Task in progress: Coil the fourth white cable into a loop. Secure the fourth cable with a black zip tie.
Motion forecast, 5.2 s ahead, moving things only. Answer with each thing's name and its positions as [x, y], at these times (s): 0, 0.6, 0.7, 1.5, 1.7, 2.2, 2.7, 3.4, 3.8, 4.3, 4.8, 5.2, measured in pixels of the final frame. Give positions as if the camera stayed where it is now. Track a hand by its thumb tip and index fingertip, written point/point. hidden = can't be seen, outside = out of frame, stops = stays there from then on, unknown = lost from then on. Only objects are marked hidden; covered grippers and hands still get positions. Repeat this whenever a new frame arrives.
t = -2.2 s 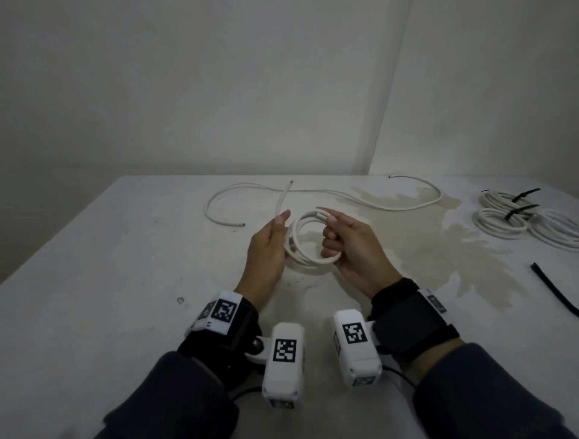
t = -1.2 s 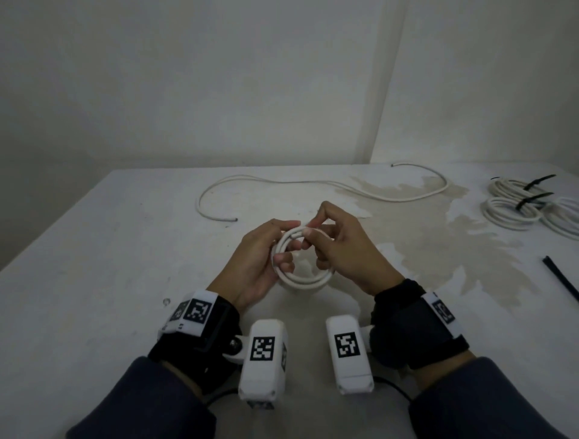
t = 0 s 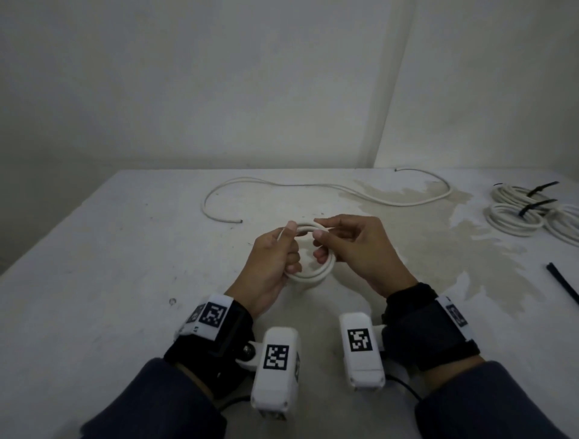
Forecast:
white cable: [308, 253] [313, 268] [312, 269] [368, 291] [398, 279] [396, 281] [389, 278] [315, 271] [319, 278] [322, 280] [320, 269] [320, 265]
black zip tie: [565, 282] [565, 282] [565, 282] [565, 282] [565, 282] [544, 279] [478, 226] [334, 234] [315, 232] [313, 239] [331, 229] [334, 231]
left hand: [292, 220]/[308, 232] [305, 234]/[311, 239] [309, 235]/[310, 242] [361, 254]/[365, 260] [388, 251]/[390, 256] [386, 252]/[387, 256] [379, 248]/[380, 253] [309, 239]/[309, 243] [321, 242]/[320, 244] [324, 247]/[317, 241] [314, 238]/[326, 238] [317, 235]/[328, 233]
right hand: [316, 235]/[314, 226] [315, 237]/[311, 235] [312, 237]/[310, 237] [368, 257]/[375, 265] [460, 257]/[462, 264] [555, 291]/[559, 286] [472, 232]/[481, 230] [328, 231]/[334, 234] [323, 261]/[328, 252] [324, 261]/[332, 253] [333, 224]/[325, 221] [338, 219]/[337, 205]

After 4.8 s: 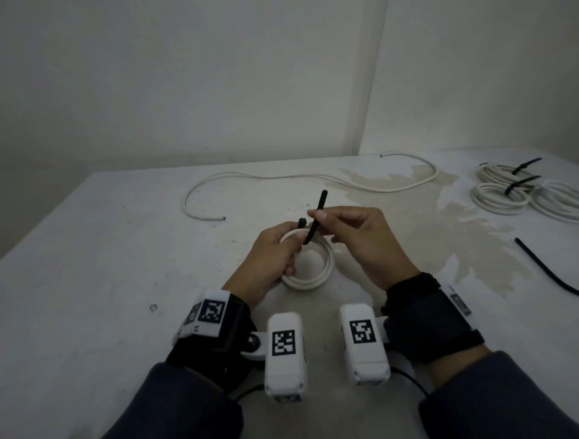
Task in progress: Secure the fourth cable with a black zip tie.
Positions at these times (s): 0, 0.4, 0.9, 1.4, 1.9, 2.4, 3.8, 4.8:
white cable: [308, 262] [308, 258] [307, 258] [307, 258] [308, 257] [308, 258] [321, 266] [325, 269]
black zip tie: [316, 220] [321, 224] [315, 239] [317, 238] [318, 236] [313, 235] [324, 229] [344, 226]
left hand: [299, 231]/[313, 229] [303, 227]/[313, 224] [301, 223]/[316, 219] [302, 225]/[317, 219] [304, 223]/[318, 216] [304, 223]/[315, 214] [317, 230]/[331, 230] [320, 236]/[334, 243]
right hand: [317, 215]/[309, 212] [322, 209]/[320, 195] [322, 222]/[312, 213] [317, 219]/[306, 212] [319, 220]/[305, 207] [311, 222]/[304, 209] [317, 229]/[321, 224] [326, 219]/[333, 217]

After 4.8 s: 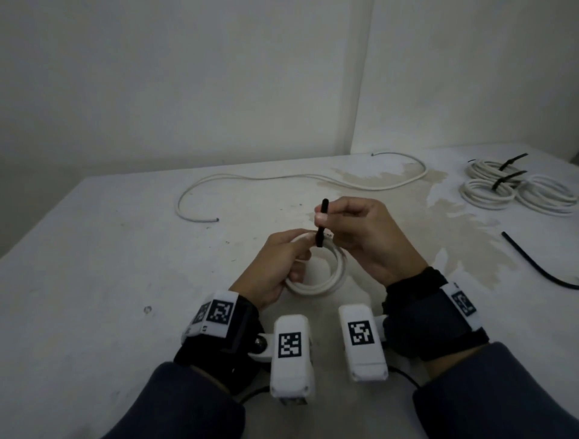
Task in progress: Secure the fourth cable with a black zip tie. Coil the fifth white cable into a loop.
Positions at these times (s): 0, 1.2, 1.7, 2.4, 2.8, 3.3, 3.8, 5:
white cable: [317, 267] [306, 279] [306, 276] [333, 278] [361, 276] [495, 214] [516, 217] [490, 202]
black zip tie: [322, 223] [323, 219] [329, 215] [367, 206] [380, 203] [545, 175] [564, 199] [506, 189]
white cable: [303, 176] [303, 176] [303, 176] [303, 176] [303, 176] [303, 176] [313, 184] [315, 243]
left hand: [312, 235]/[325, 242] [321, 229]/[320, 248] [324, 238]/[325, 246] [369, 236]/[354, 247] [378, 228]/[374, 247] [422, 185]/[411, 188] [377, 191]/[379, 191] [310, 231]/[298, 214]
right hand: [316, 218]/[323, 216] [322, 218]/[323, 220] [318, 224]/[328, 231] [360, 213]/[363, 226] [372, 231]/[359, 239] [511, 209]/[498, 199] [552, 213]/[556, 216] [440, 180]/[429, 176]

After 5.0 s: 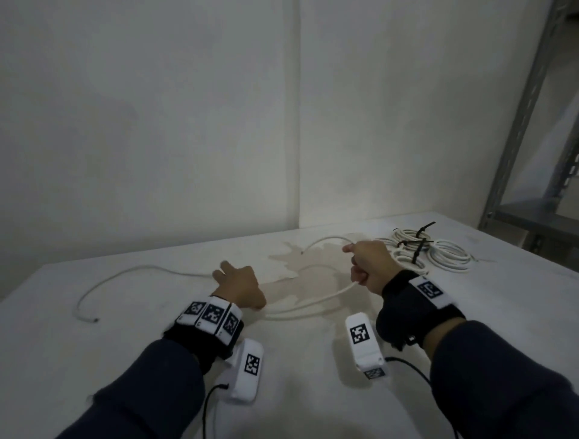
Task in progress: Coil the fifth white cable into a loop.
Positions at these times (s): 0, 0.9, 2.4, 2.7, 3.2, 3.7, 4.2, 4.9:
white cable: [267, 312] [210, 268] [201, 291] [205, 302] [208, 295] [211, 293] [219, 302] [234, 282]
left hand: [256, 302]/[248, 287] [199, 222]/[209, 215] [214, 306]/[224, 303] [231, 332]/[238, 320] [212, 304]/[214, 305] [213, 305]/[214, 304] [191, 300]/[198, 297] [216, 301]/[226, 319]
right hand: [355, 251]/[344, 249] [329, 271]/[318, 271] [237, 310]/[239, 298] [226, 315]/[230, 293] [210, 330]/[206, 283] [234, 288]/[235, 272] [247, 278]/[232, 287] [215, 310]/[229, 305]

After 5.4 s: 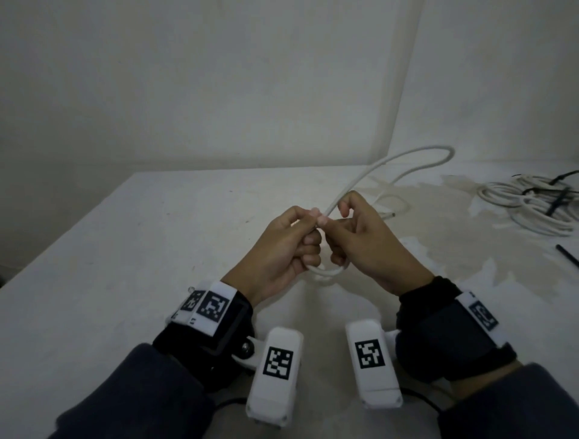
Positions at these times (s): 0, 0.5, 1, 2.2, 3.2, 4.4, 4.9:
white cable: [333, 208] [327, 220] [321, 225] [320, 221] [323, 215] [312, 223] [300, 226]
left hand: [317, 213]/[314, 225] [306, 205]/[310, 211] [306, 207]/[321, 215] [290, 188]/[317, 200] [302, 203]/[313, 190] [312, 188]/[312, 196] [281, 184]/[286, 194]
right hand: [317, 213]/[343, 216] [321, 228]/[330, 214] [319, 225]/[318, 223] [334, 190]/[326, 212] [348, 193]/[325, 202] [329, 192]/[325, 190] [316, 207]/[293, 189]

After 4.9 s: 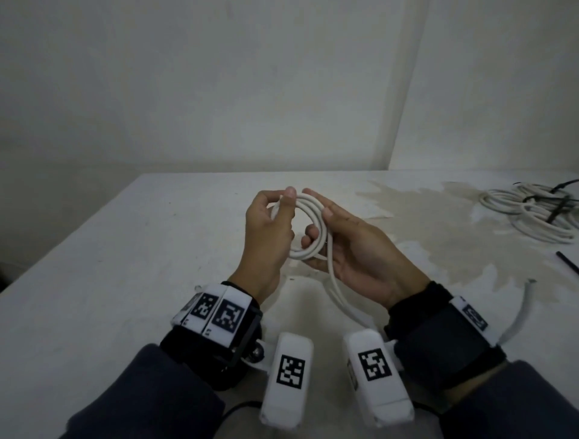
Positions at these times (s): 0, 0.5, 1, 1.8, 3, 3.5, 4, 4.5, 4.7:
white cable: [306, 228] [315, 234] [358, 192] [356, 206] [361, 221] [363, 210] [332, 235] [324, 242] [324, 242]
left hand: [288, 186]/[292, 196] [297, 193]/[300, 203] [360, 231]/[364, 255] [304, 207]/[320, 209] [323, 233]/[313, 204] [313, 215]/[319, 197] [312, 213]/[323, 203] [314, 218]/[331, 206] [310, 217]/[319, 214]
right hand: [322, 209]/[299, 192] [327, 206]/[310, 225] [384, 172]/[373, 194] [387, 187]/[375, 203] [404, 198]/[397, 203] [400, 193]/[407, 204] [346, 203]/[368, 218] [331, 211]/[334, 207] [332, 211]/[334, 208]

